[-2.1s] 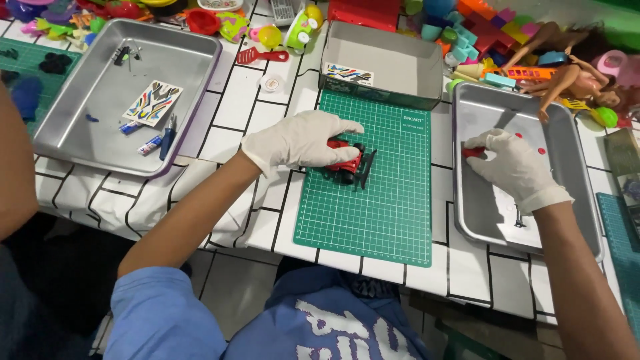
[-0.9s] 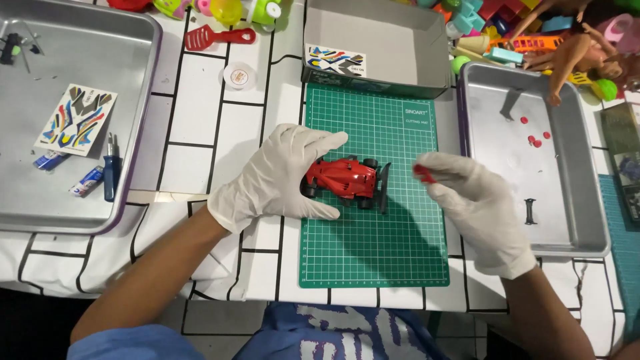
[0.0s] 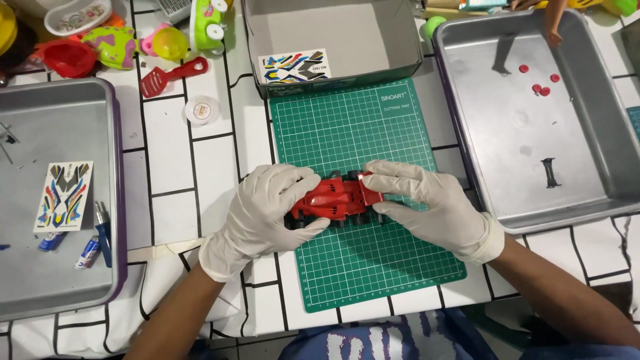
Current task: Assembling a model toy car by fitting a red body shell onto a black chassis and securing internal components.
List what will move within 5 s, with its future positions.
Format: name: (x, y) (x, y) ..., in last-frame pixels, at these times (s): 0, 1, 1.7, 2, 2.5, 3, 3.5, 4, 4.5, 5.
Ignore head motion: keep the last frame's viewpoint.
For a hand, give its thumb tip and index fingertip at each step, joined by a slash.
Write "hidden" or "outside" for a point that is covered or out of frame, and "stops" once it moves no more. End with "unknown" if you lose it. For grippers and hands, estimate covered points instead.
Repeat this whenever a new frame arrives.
red car body shell: (328, 199) (336, 197) (334, 198) (331, 200) (332, 204) (333, 206) (344, 207) (339, 198) (341, 196) (333, 198)
black car chassis with wheels: (334, 207) (343, 205) (340, 207) (338, 209) (339, 212) (342, 215) (353, 214) (347, 208) (350, 206) (344, 206)
left hand: (330, 217)/(319, 180) (337, 214)/(326, 175) (335, 217)/(324, 177) (333, 218)/(320, 179) (328, 223)/(320, 183) (333, 229)/(323, 181) (365, 235)/(331, 201) (357, 227)/(345, 171) (357, 226)/(339, 172) (331, 232)/(320, 181)
right hand: (376, 206)/(369, 181) (381, 190)/(368, 174) (369, 202)/(362, 180) (372, 207)/(363, 182) (377, 210)/(359, 188) (369, 201)/(359, 181) (378, 214)/(360, 196) (371, 219)/(357, 177) (376, 217)/(366, 159) (391, 196)/(398, 169)

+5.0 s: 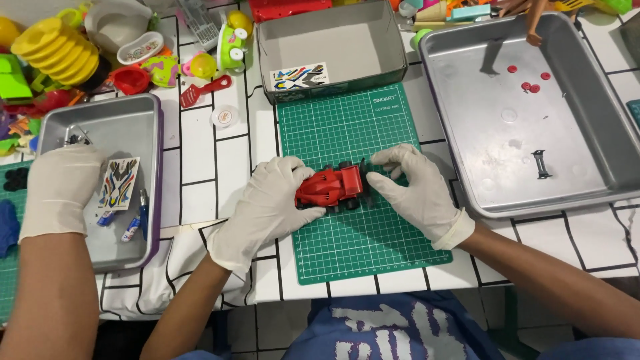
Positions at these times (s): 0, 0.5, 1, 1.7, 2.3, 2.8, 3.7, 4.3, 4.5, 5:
red car body shell: (322, 188) (337, 179) (359, 189) (360, 209) (360, 206) (366, 229) (367, 233) (361, 240) (353, 225) (337, 191)
black car chassis with wheels: (332, 195) (343, 165) (363, 180) (365, 192) (360, 193) (366, 215) (366, 222) (363, 228) (364, 236) (368, 245)
red rear spoiler: (351, 181) (367, 175) (392, 204) (371, 225) (365, 223) (372, 245) (371, 245) (367, 249) (368, 256) (372, 261)
left hand: (320, 218)/(311, 173) (325, 197)/(321, 157) (359, 201)/(353, 163) (362, 211)/(362, 177) (362, 219)/(354, 186) (365, 238)/(364, 210) (363, 232)/(363, 208) (361, 233)/(357, 215) (362, 243)/(359, 213) (365, 251)/(363, 210)
right hand: (366, 181)/(374, 159) (359, 187)/(360, 142) (389, 201)/(379, 158) (364, 211)/(361, 172) (374, 211)/(364, 188) (352, 243)/(351, 201) (345, 234)/(347, 206) (348, 246)/(347, 211) (347, 243)/(346, 210) (351, 251)/(349, 210)

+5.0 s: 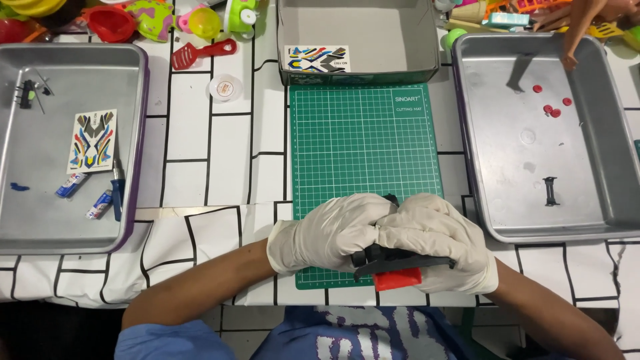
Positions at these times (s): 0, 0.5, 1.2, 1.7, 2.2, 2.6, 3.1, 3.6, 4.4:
red car body shell: (368, 198) (353, 162) (361, 153) (356, 151) (354, 186) (333, 185) (323, 191) (339, 184) (334, 182)
black car chassis with wheels: (395, 261) (355, 171) (362, 162) (358, 162) (368, 187) (347, 197) (337, 201) (359, 195) (350, 195)
red rear spoiler: (398, 279) (352, 125) (360, 118) (361, 117) (376, 175) (357, 180) stops
left hand: (383, 263)/(389, 220) (354, 147)/(338, 118) (365, 166)/(350, 126) (357, 174)/(345, 118) (332, 209)/(369, 134) (319, 209)/(343, 164) (323, 227)/(311, 165) (356, 224)/(342, 148) (349, 214)/(346, 154)
right hand: (378, 266)/(389, 226) (429, 169)/(441, 120) (368, 192)/(381, 151) (376, 185)/(392, 142) (394, 190)/(405, 135) (481, 203)/(477, 170) (553, 200)/(547, 183) (431, 199)/(414, 177) (372, 188)/(362, 176)

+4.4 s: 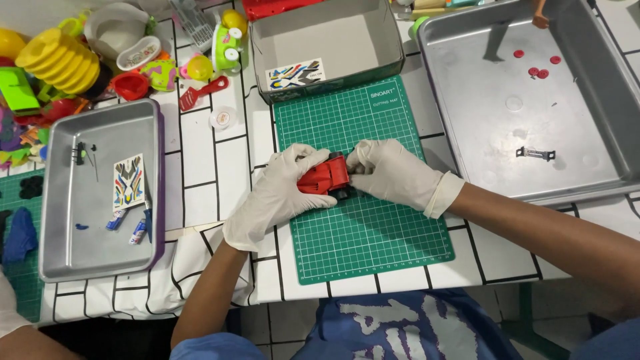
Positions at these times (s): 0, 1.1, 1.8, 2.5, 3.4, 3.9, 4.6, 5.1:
red car body shell: (317, 179) (267, 179) (292, 141) (286, 143) (298, 158) (276, 146) (279, 140) (279, 140)
black car chassis with wheels: (328, 188) (317, 186) (317, 186) (317, 186) (317, 186) (311, 201) (320, 196) (320, 194)
red rear spoiler: (338, 172) (268, 155) (306, 130) (286, 122) (291, 133) (260, 127) (266, 123) (266, 123)
black plastic bracket: (535, 154) (535, 154) (544, 141) hidden (413, 197) hidden hidden hidden
left hand: (335, 206)/(326, 152) (281, 188)/(269, 161) (306, 143)/(280, 134) (333, 214)/(297, 150) (319, 247)/(310, 163) (285, 170)/(294, 164) (321, 237)/(304, 175) (318, 233)/(307, 167)
right hand: (352, 179)/(343, 169) (562, 130)/(557, 128) (559, 138)/(557, 137) (412, 221)/(406, 213) (419, 215)/(411, 186) (340, 218)/(319, 184) (340, 210)/(327, 181) (338, 209)/(321, 179)

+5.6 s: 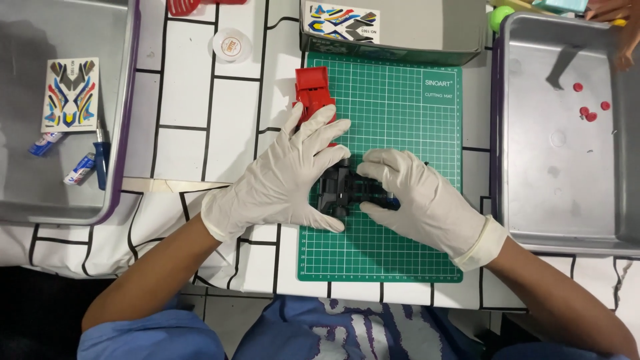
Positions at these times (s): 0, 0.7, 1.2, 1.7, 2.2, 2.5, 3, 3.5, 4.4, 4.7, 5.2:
red car body shell: (315, 102) (322, 105) (319, 96) (374, 178) (380, 174) (376, 175) (380, 178) (397, 177) (425, 214) (427, 213) (425, 221)
black car chassis with wheels: (358, 189) (382, 199) (382, 199) (382, 199) (382, 199) (386, 199) (385, 198) (409, 172) (454, 186) (448, 189) (439, 203)
red rear spoiler: (312, 79) (316, 79) (331, 72) (415, 165) (420, 170) (420, 172) (422, 171) (438, 178) (470, 224) (471, 224) (456, 237)
left hand: (345, 236)/(344, 149) (345, 133)/(313, 94) (338, 125)/(313, 71) (371, 202)/(400, 155) (365, 233)/(374, 146) (357, 228)/(361, 157) (350, 201)/(355, 144) (378, 216)/(375, 177) (433, 238)/(453, 195) (434, 234)/(457, 184) (439, 237)/(463, 177)
right hand: (363, 207)/(361, 167) (452, 172)/(459, 137) (417, 221)/(433, 159) (444, 195)/(451, 140) (451, 180)/(446, 144) (416, 202)/(434, 149) (413, 204)/(432, 137) (435, 183)/(448, 160) (431, 220)/(462, 187) (437, 219)/(474, 186) (438, 226)/(447, 202)

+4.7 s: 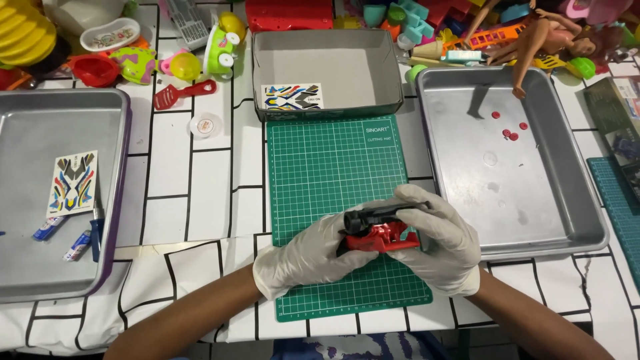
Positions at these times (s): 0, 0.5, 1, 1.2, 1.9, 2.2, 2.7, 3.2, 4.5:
red car body shell: (370, 240) (373, 248) (376, 255) (375, 260) hidden hidden hidden (321, 190) (347, 229)
black car chassis with wheels: (374, 217) (373, 230) (372, 239) (372, 244) (379, 281) (378, 283) (378, 283) (322, 172) (344, 215)
red rear spoiler: (400, 243) (393, 256) (392, 268) (391, 274) (395, 317) (397, 321) (395, 321) (319, 179) (358, 236)
left hand: (379, 258)/(386, 212) (380, 259)/(387, 205) (374, 264)/(387, 213) (376, 265)/(392, 216) (372, 265)/(389, 248) (372, 266)/(388, 252) (365, 288)/(388, 249) (328, 201)/(340, 189) (349, 227)/(347, 190)
right hand: (379, 244)/(398, 212) (388, 251)/(389, 229) (392, 253)/(388, 220) (386, 254)/(381, 222) (405, 292)/(402, 262) (423, 295)/(408, 270) (416, 293)/(417, 268) (398, 217)/(395, 200) (375, 223)/(361, 213)

